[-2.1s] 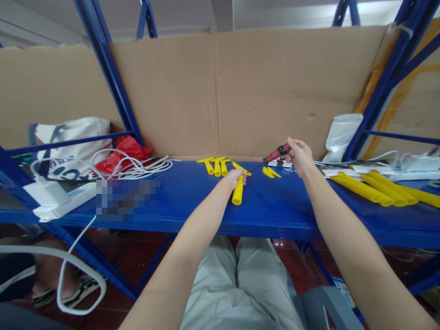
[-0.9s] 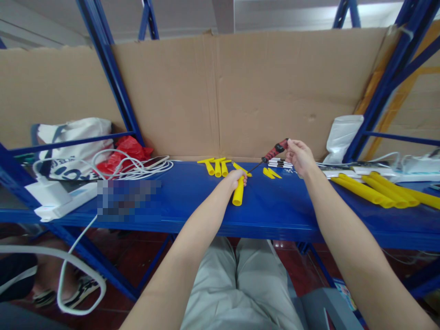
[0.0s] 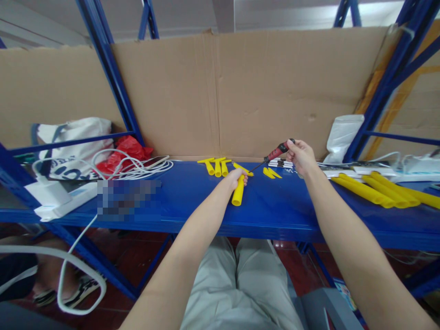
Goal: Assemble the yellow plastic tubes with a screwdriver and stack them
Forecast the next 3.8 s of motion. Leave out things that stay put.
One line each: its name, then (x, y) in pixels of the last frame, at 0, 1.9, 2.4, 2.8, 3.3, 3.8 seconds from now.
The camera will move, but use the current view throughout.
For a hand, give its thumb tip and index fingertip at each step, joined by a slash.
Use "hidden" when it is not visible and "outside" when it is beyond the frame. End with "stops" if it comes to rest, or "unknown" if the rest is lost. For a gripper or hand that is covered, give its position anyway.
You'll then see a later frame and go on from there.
yellow T-shaped plastic tube: (240, 186) (245, 182) (246, 182) (247, 182) stops
red and black screwdriver: (275, 153) (262, 175) stops
left hand: (247, 174)/(247, 171) (250, 175)/(253, 168) (250, 174)/(253, 168) (253, 175)/(256, 167) (255, 176)/(259, 166) (257, 175)/(261, 165)
right hand: (285, 139)/(290, 143) (293, 170)/(287, 165) (293, 174)/(287, 171) (289, 174)/(289, 174) (264, 164)/(265, 166) (262, 166)/(263, 169)

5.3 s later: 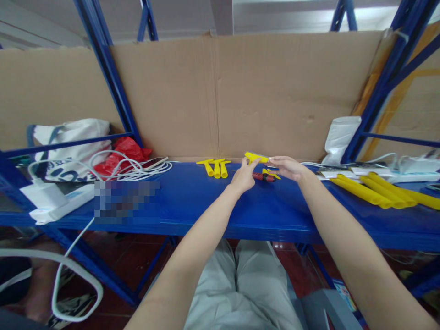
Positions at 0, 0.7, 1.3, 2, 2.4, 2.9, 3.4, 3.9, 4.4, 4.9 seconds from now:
yellow T-shaped plastic tube: (252, 163) (250, 181) (250, 181) (252, 182) (252, 182) (250, 180) (243, 177) (244, 181) stops
red and black screwdriver: (259, 177) (259, 177) (259, 177) (259, 177) (259, 177) (259, 177) (258, 175) (271, 160) (277, 152) (277, 151)
left hand: (249, 178)/(259, 158) (259, 178)/(254, 158) (258, 177)/(254, 160) (261, 180)/(261, 162) (261, 181)/(263, 162) (258, 176)/(256, 158) (249, 172)/(239, 160) (249, 175)/(241, 163) (250, 179)/(242, 166) (250, 179)/(244, 166)
right hand: (269, 161)/(266, 161) (293, 175)/(288, 173) (291, 174)/(289, 173) (264, 163)/(262, 164) (265, 162)/(264, 164) (263, 161)/(265, 160) (268, 178)/(270, 180) (279, 147)/(280, 152) (291, 136)/(293, 145) (291, 136)/(293, 144)

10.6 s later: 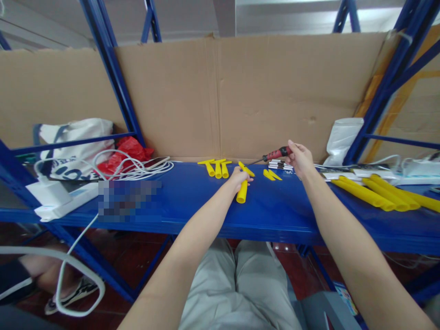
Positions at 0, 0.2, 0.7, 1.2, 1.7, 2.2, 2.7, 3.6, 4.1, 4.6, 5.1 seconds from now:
red and black screwdriver: (275, 154) (274, 153) (274, 154) (278, 156) (276, 163) (261, 178) stops
left hand: (250, 179)/(244, 167) (250, 179)/(244, 167) (250, 180)/(246, 167) (250, 179)/(245, 166) (250, 178)/(243, 165) (250, 178)/(247, 164) (251, 176)/(255, 167) stops
right hand: (287, 139)/(290, 147) (287, 138)/(288, 144) (285, 139)/(293, 148) (290, 140)/(299, 148) (285, 149)/(291, 153) (268, 171)/(274, 177) (265, 174)/(268, 179) (266, 167)/(267, 170) (293, 167)/(292, 165) (287, 165)/(283, 162) (284, 165)/(283, 164)

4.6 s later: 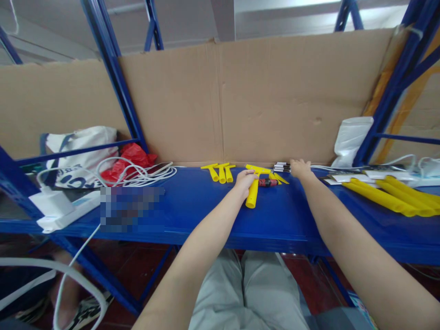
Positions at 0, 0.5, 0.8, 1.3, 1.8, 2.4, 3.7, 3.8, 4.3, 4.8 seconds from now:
yellow T-shaped plastic tube: (254, 186) (254, 187) (254, 187) (252, 187) (251, 188) (250, 187) (239, 175) (238, 173) (237, 168) (257, 172)
black and white packaging card: (286, 165) (284, 167) (285, 165) (276, 152) (257, 168) (256, 165) (267, 157) (270, 159) (259, 168) (253, 163)
left hand: (259, 178)/(257, 170) (259, 178)/(257, 170) (259, 178)/(258, 170) (256, 174)/(256, 170) (250, 169)/(251, 168) (247, 167)/(247, 166) (233, 166)/(233, 162) (231, 165)/(231, 162) (235, 163)/(232, 159) (239, 160)/(240, 157)
right hand: (294, 167)/(289, 164) (291, 167)/(289, 166) (291, 166)/(290, 165) (282, 154)/(278, 153) (261, 171)/(257, 166) (266, 162)/(267, 162) (271, 156)/(275, 158) (275, 154)/(278, 157) (264, 160)/(265, 164) (261, 158)/(261, 162)

